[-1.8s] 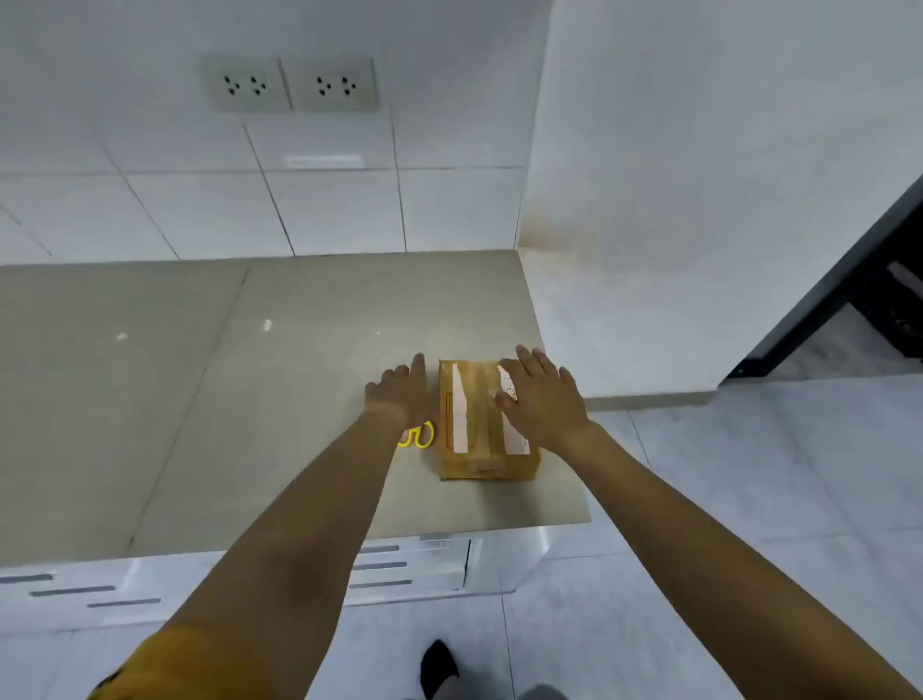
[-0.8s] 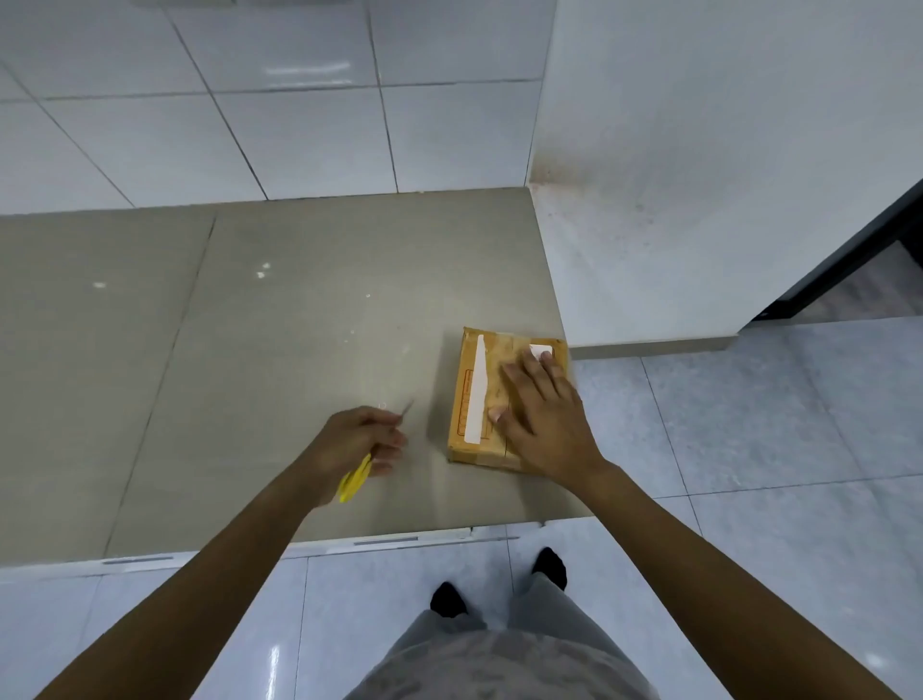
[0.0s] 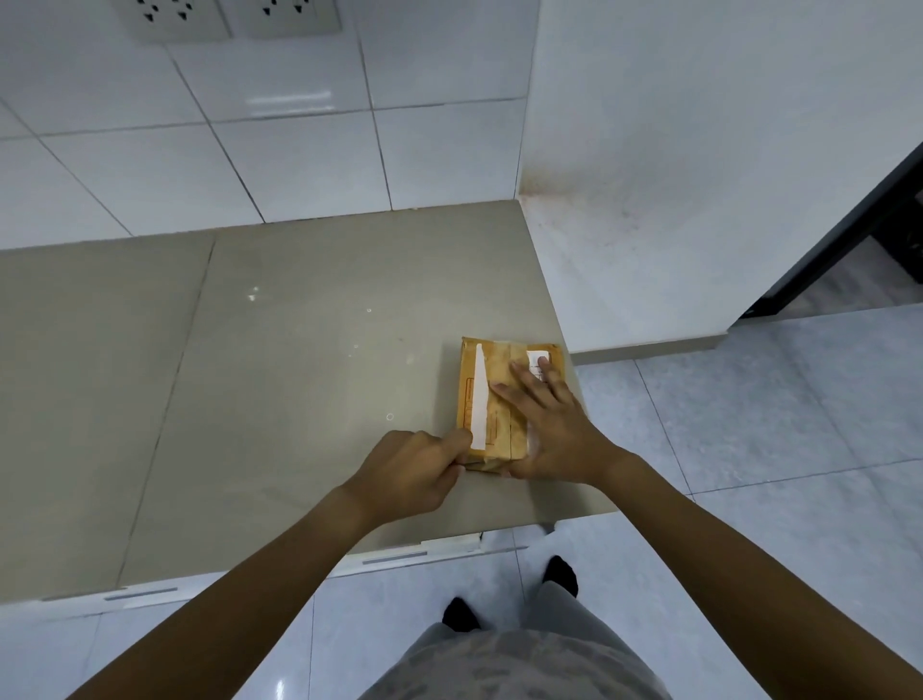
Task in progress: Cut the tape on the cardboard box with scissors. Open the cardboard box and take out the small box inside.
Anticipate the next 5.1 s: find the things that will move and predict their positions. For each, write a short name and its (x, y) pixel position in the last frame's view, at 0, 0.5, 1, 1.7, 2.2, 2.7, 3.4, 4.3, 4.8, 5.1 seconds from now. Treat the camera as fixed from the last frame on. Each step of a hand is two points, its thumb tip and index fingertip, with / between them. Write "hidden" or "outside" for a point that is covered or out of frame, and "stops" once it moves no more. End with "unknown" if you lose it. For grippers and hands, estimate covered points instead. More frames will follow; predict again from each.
yellow-handled scissors: (456, 462) (430, 396) (382, 438) (374, 447) stops
brown cardboard box: (509, 406) (509, 407) (501, 413) (504, 415) (506, 420) (505, 417) (507, 416) (497, 415) stops
strip of clear tape: (506, 395) (506, 395) (506, 395) (506, 395) (509, 392) (592, 338) (684, 404) hidden hidden hidden
left hand: (460, 461)/(458, 453) (430, 401)/(423, 398) (426, 416)/(422, 384) (458, 417)/(451, 370) (518, 446)/(458, 371) (514, 450)/(490, 388) (517, 448)/(489, 386) (472, 404)/(445, 352) (454, 425)/(429, 378) (450, 400)/(433, 372)
right hand: (498, 469)/(497, 379) (496, 465)/(497, 378) (491, 450)/(485, 400) (496, 459)/(479, 424) (550, 380)/(517, 382) (633, 350)/(597, 342) (695, 412)/(679, 395) (513, 435)/(545, 394) (583, 412)/(597, 395) (579, 427)/(600, 395)

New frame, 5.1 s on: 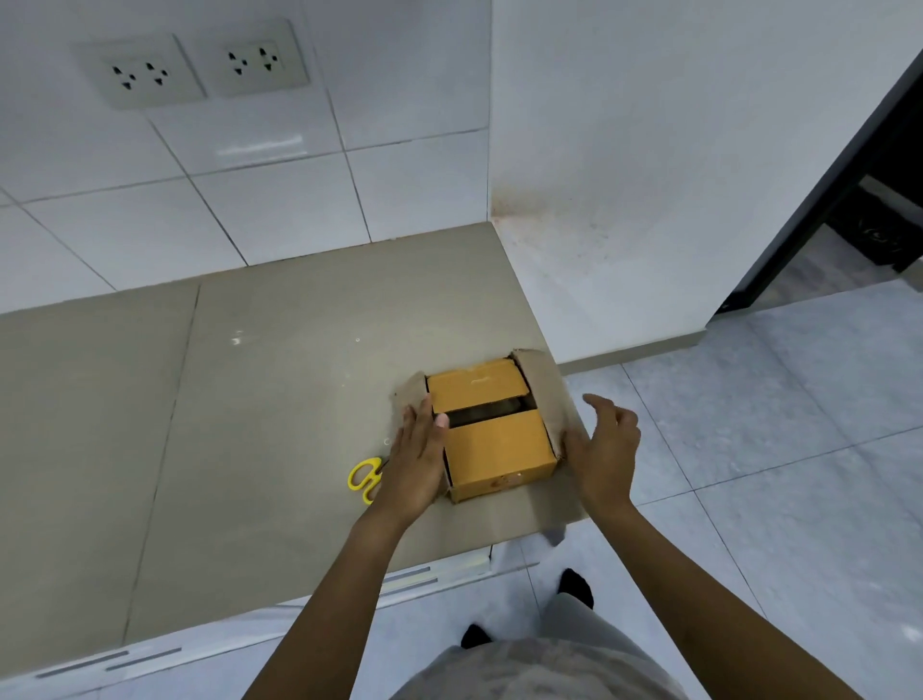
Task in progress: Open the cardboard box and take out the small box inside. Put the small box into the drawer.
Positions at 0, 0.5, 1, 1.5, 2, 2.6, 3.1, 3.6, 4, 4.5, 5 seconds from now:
brown cardboard box: (487, 424) (483, 425) (482, 430) (484, 418) (490, 412) (485, 402) (472, 396) stops
small dark box: hidden hidden (488, 464) (488, 464) (488, 464) (481, 438) (479, 518) (462, 512) (458, 510) (458, 509) (436, 529)
white drawer: (411, 570) (411, 570) (411, 570) (411, 570) (411, 570) (411, 570) (411, 570) (411, 570) (411, 570) (380, 589) (369, 635)
left hand: (444, 417)/(425, 391) (435, 412)/(425, 390) (491, 496)/(418, 397) (490, 496)/(421, 399) (487, 488)/(422, 397) (486, 465)/(424, 382) (423, 462)/(359, 414) (369, 612)/(403, 591) (364, 607)/(409, 588) (346, 581)/(391, 567) (371, 632)/(399, 626)
right hand: (572, 430)/(588, 398) (537, 396)/(533, 429) (521, 464)/(507, 441) (500, 385)/(496, 343) (487, 402)/(482, 373) (475, 459)/(481, 419) (495, 524)/(482, 490) (476, 519)/(461, 483) (473, 508)/(459, 478) (473, 507)/(461, 476) (454, 530)/(441, 498)

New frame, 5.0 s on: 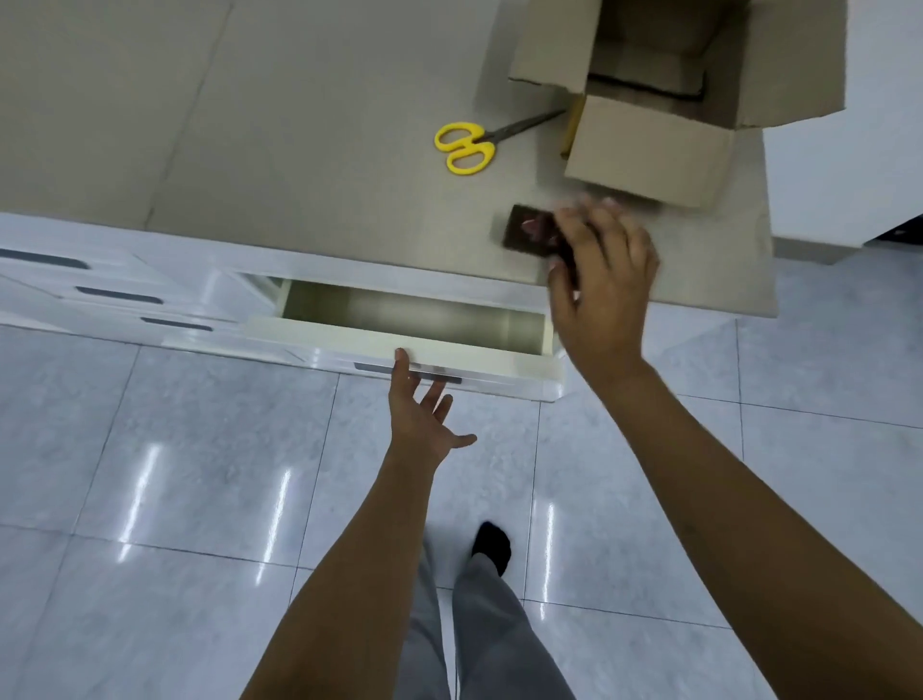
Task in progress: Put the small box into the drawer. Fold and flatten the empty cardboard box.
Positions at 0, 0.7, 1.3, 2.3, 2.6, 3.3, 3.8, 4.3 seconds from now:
brown cardboard box: (666, 69) (666, 69) (666, 69) (666, 69) (666, 69) (666, 69) (704, 20) outside
small dark box: (545, 235) (458, 366) (479, 371) hidden hidden hidden hidden hidden
white drawer: (408, 346) (401, 372) (401, 377) (407, 327) (410, 319) (425, 321) stops
left hand: (411, 343)/(434, 363) (405, 382)/(432, 395) (490, 455)/(463, 392) (488, 424)/(474, 377) (486, 410)/(476, 359) (525, 317)/(512, 286) (565, 126)/(638, 16) (626, 79)/(628, 67)
right hand: (561, 253)/(562, 206) (474, 364)/(458, 354) (473, 299)/(474, 263) (475, 321)/(504, 242) (474, 325)/(504, 242) (519, 268)/(496, 252) (683, 140)/(663, 141) (746, 107)/(730, 85)

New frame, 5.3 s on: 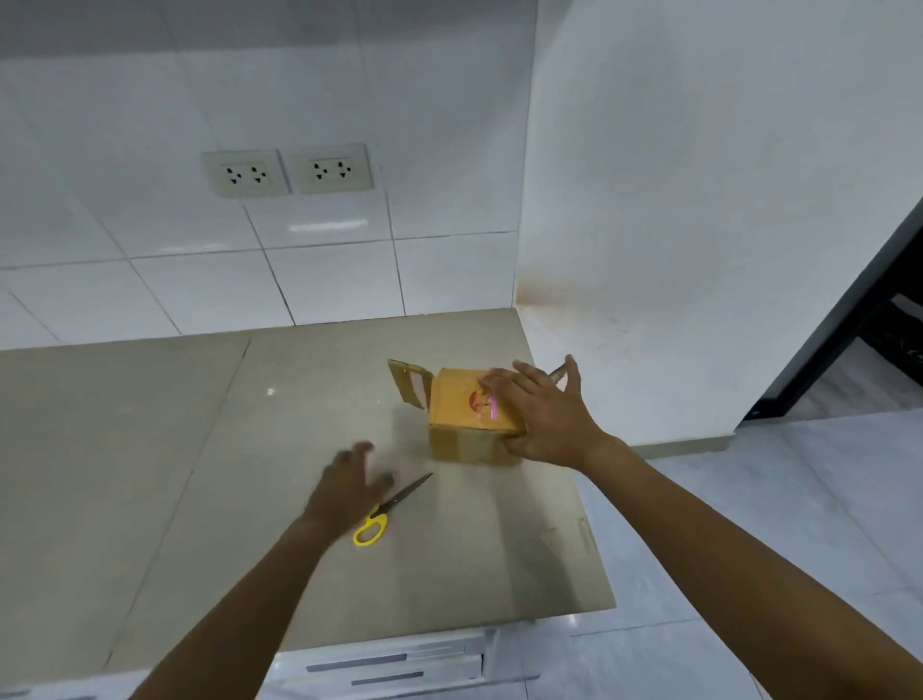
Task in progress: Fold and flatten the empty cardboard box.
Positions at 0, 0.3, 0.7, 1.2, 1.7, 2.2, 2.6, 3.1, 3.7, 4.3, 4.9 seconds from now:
yellow-handled scissors: (382, 514) (385, 524) (393, 455) (429, 429) (391, 438) (408, 432) (432, 430) (366, 520) (354, 543) stops
brown cardboard box: (477, 413) (476, 411) (476, 420) (474, 423) (474, 422) (474, 423) (471, 424) (462, 419) (456, 422) (466, 423) (466, 424)
strip of clear tape: (479, 446) (479, 446) (479, 446) (479, 446) (479, 446) (479, 446) (479, 446) (479, 446) (479, 446) (479, 446) (455, 444)
left hand: (391, 473)/(369, 449) (379, 526)/(370, 507) (386, 460)/(386, 454) (430, 428)/(427, 447) (395, 429)/(391, 458) (403, 428)/(395, 455) (428, 428)/(418, 454) (361, 509)/(354, 515) (375, 432)/(382, 401) (460, 386)/(475, 376) (450, 399)/(467, 378)
right hand: (501, 442)/(485, 377) (500, 433)/(482, 367) (492, 431)/(476, 370) (490, 431)/(472, 372) (491, 426)/(475, 368) (491, 431)/(477, 370) (487, 434)/(471, 372) (484, 422)/(462, 377) (453, 418)/(449, 407) (477, 388)/(470, 397) (475, 401)/(475, 413)

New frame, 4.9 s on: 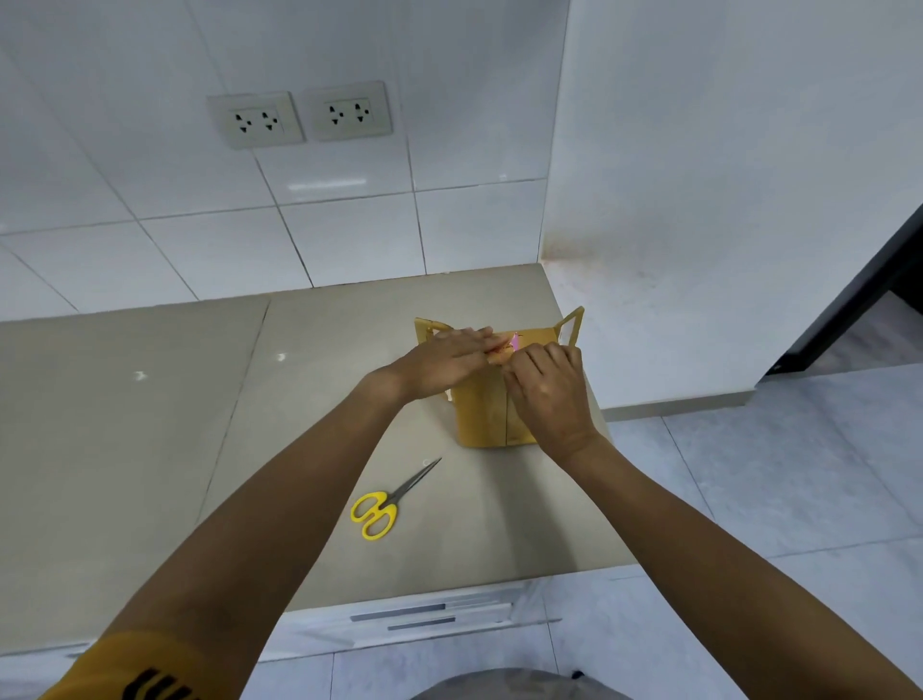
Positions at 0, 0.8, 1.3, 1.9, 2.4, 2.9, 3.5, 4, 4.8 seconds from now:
strip of clear tape: (503, 404) (500, 408) (510, 413) (530, 452) (527, 491) (642, 420) (604, 443) (602, 443) (598, 436)
left hand: (491, 357)/(505, 336) (481, 372)/(502, 341) (512, 375)/(493, 329) (519, 378)/(496, 337) (516, 380)/(488, 343) (521, 381)/(493, 345) (521, 381)/(493, 342) (522, 382)/(494, 343) (500, 403)/(487, 339)
right hand: (517, 359)/(518, 371) (520, 371)/(520, 380) (522, 391)/(520, 385) (546, 447)/(544, 453) (541, 501)/(541, 502) (660, 423)/(662, 427) (599, 441)/(649, 425) (593, 443)/(665, 419) (492, 416)/(522, 356)

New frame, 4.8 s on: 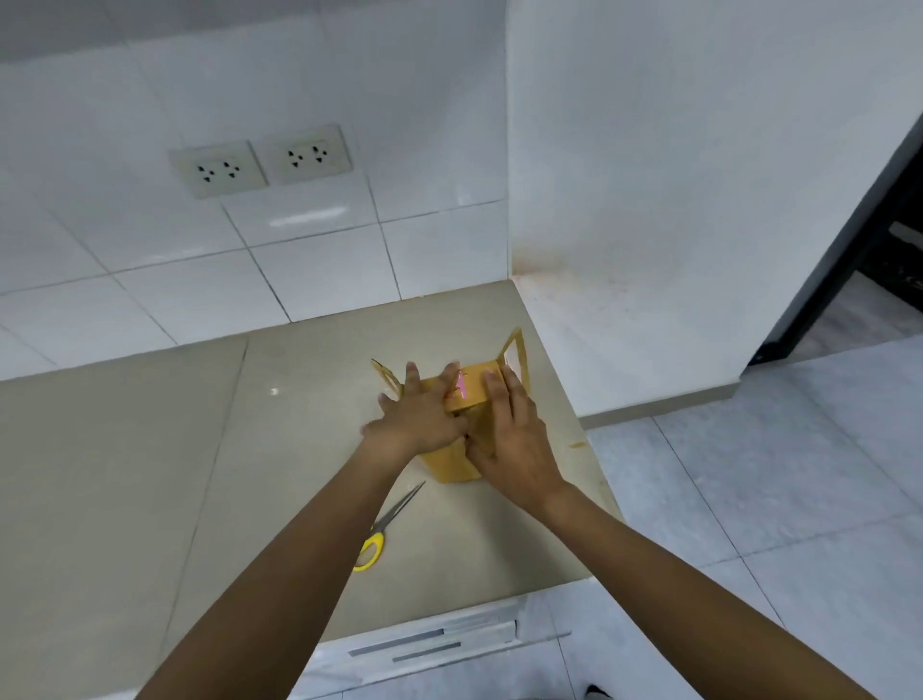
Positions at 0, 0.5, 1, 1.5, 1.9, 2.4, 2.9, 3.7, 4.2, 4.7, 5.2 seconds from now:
brown cardboard box: (461, 413) (449, 433) (449, 429) (452, 426) (460, 419) (455, 427) (402, 469) (416, 507) (415, 504) (416, 501) (415, 497)
left hand: (473, 423)/(457, 361) (434, 494)/(452, 381) (359, 472)/(417, 391) (383, 443)/(418, 390) (448, 449)/(469, 378) (418, 414)/(447, 384) (320, 547)/(346, 502) (383, 542)/(377, 472) (393, 568)/(389, 475) (395, 567)/(386, 463) (396, 559)/(386, 459)
right hand: (466, 436)/(490, 375) (454, 444)/(481, 371) (535, 416)/(495, 385) (540, 420)/(521, 419) (543, 414)/(535, 415) (544, 407)/(540, 414) (437, 482)/(422, 461) (431, 487)/(423, 478) (435, 534)/(425, 457) (428, 544)/(428, 456) (420, 521)/(425, 451)

